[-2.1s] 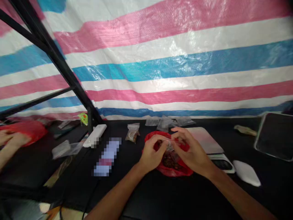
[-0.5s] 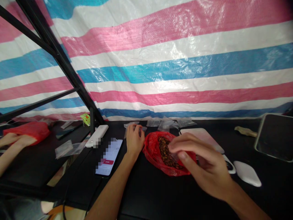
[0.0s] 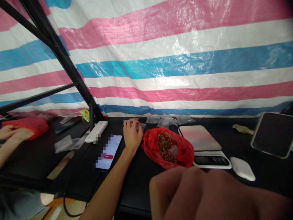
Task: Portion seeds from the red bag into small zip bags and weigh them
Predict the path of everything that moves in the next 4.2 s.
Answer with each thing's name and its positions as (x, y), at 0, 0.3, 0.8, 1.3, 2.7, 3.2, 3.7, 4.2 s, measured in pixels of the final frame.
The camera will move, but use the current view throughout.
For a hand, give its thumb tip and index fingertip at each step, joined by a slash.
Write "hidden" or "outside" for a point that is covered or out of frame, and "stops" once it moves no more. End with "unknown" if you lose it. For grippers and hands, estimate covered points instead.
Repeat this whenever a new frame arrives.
small clear zip bag: (164, 121) (164, 121) (163, 123) (161, 121) (161, 135) (151, 131) (149, 134) (148, 131)
small clear plastic scoop cup: (173, 150) (173, 150) (173, 150) (173, 150) (173, 150) (173, 139) (170, 140) (166, 141)
left hand: (138, 125)/(139, 123) (138, 125)/(140, 124) (152, 134)/(156, 134) (157, 133)/(155, 124) (162, 140)/(162, 125) (155, 134)/(153, 125) (156, 134)/(157, 133) (156, 131)/(155, 128)

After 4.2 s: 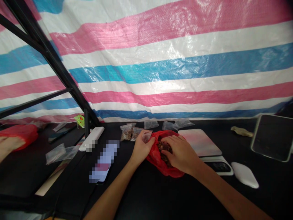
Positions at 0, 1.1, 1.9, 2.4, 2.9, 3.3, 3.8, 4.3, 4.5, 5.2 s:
small clear zip bag: (146, 137) (154, 143) (150, 138) (149, 140) (147, 138) (147, 138) (148, 139) (147, 138) (146, 136) (154, 144)
small clear plastic scoop cup: (165, 147) (159, 142) (167, 141) (166, 150) (163, 147) (169, 144) (166, 145) (165, 147) (163, 144) (159, 143)
left hand: (155, 136)/(153, 134) (162, 146)/(159, 138) (156, 137)/(154, 136) (157, 147)/(153, 139) (155, 146)/(152, 138) (155, 143)/(152, 138) (156, 143)/(156, 135) (157, 141)/(154, 133) (155, 137)/(151, 132) (161, 146)/(159, 144)
right hand: (164, 149)/(162, 143) (165, 145)/(155, 135) (170, 141)/(165, 138) (172, 154)/(163, 152) (165, 153)/(162, 145) (173, 147)/(165, 140) (173, 149)/(162, 144) (168, 150)/(162, 145) (167, 148)/(162, 142) (164, 146)/(155, 139)

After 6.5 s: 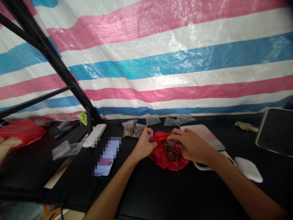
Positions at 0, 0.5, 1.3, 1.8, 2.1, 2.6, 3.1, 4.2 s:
small clear zip bag: (150, 135) (148, 136) (148, 134) (146, 132) (155, 138) (155, 138) (153, 137) (150, 134)
small clear plastic scoop cup: (172, 143) (168, 144) (165, 138) (165, 136) (165, 135) (165, 131) (170, 142) (166, 133)
left hand: (155, 144)/(152, 136) (158, 137)/(154, 136) (156, 137)/(152, 134) (153, 133)/(150, 132) (159, 138)/(159, 137) (161, 137)/(160, 136) (160, 141)/(155, 134) (155, 135)/(153, 134)
right hand: (179, 144)/(168, 143) (172, 146)/(165, 141) (171, 142)/(164, 136) (169, 139)/(162, 133) (167, 140)/(162, 132) (172, 137)/(163, 129) (174, 143)/(169, 141) (169, 136)/(164, 130)

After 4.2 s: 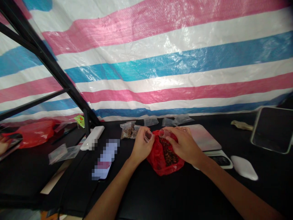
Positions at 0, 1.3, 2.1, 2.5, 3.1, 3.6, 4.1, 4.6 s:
small clear zip bag: (148, 136) (150, 143) (195, 132) (197, 135) (196, 132) (190, 121) (159, 141) (146, 134)
small clear plastic scoop cup: (164, 133) (164, 144) (165, 143) (165, 143) (165, 143) (165, 143) (163, 142) (161, 140)
left hand: (153, 136)/(151, 135) (155, 142)/(157, 134) (149, 138)/(148, 126) (146, 132)/(144, 127) (141, 131)/(143, 128) (148, 132)/(148, 130) (162, 139)/(165, 133) (151, 134)/(147, 133)
right hand: (167, 137)/(162, 131) (157, 152)/(155, 133) (198, 132)/(186, 117) (204, 124)/(192, 111) (196, 138)/(187, 120) (185, 125)/(186, 117) (160, 149)/(158, 136) (166, 144)/(165, 141)

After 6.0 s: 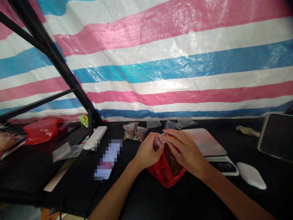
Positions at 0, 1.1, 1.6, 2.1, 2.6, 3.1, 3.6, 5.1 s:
small clear zip bag: (158, 143) (161, 147) (197, 127) (209, 138) (209, 138) (209, 138) (198, 130) (168, 148)
small clear plastic scoop cup: (163, 139) (167, 144) stops
red plastic bag of seeds: (168, 161) (168, 161) (168, 161) (168, 161) (164, 146) (174, 148) (168, 154) (168, 154)
left hand: (162, 146)/(164, 140) (167, 151)/(164, 130) (161, 149)/(160, 131) (156, 138)/(155, 129) (158, 158)/(160, 155) (163, 149)/(165, 149) (163, 144)/(165, 142) (163, 139)/(164, 138)
right hand: (170, 143)/(161, 137) (164, 147)/(162, 141) (196, 127)/(195, 124) (201, 130)/(193, 124) (181, 143)/(178, 145) (199, 133)/(188, 126) (191, 132)/(188, 120) (176, 141)/(176, 132)

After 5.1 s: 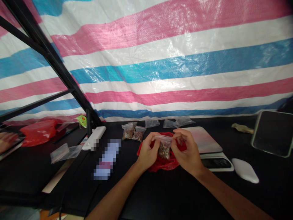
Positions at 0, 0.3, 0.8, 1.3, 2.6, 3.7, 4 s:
small clear zip bag: (165, 147) (165, 145) (166, 146) (165, 144) (165, 144) (136, 129) (134, 128)
left hand: (161, 139)/(163, 138) (161, 139)/(163, 139) (165, 140)/(164, 140) (164, 139)/(164, 140) (164, 141)/(163, 145) (142, 131)/(142, 129) (143, 132)/(145, 129)
right hand: (173, 140)/(174, 132) (171, 139)/(173, 129) (171, 137)/(174, 129) (169, 136)/(172, 127) (166, 140)/(168, 128) (165, 131)/(161, 131) (153, 127)/(153, 128)

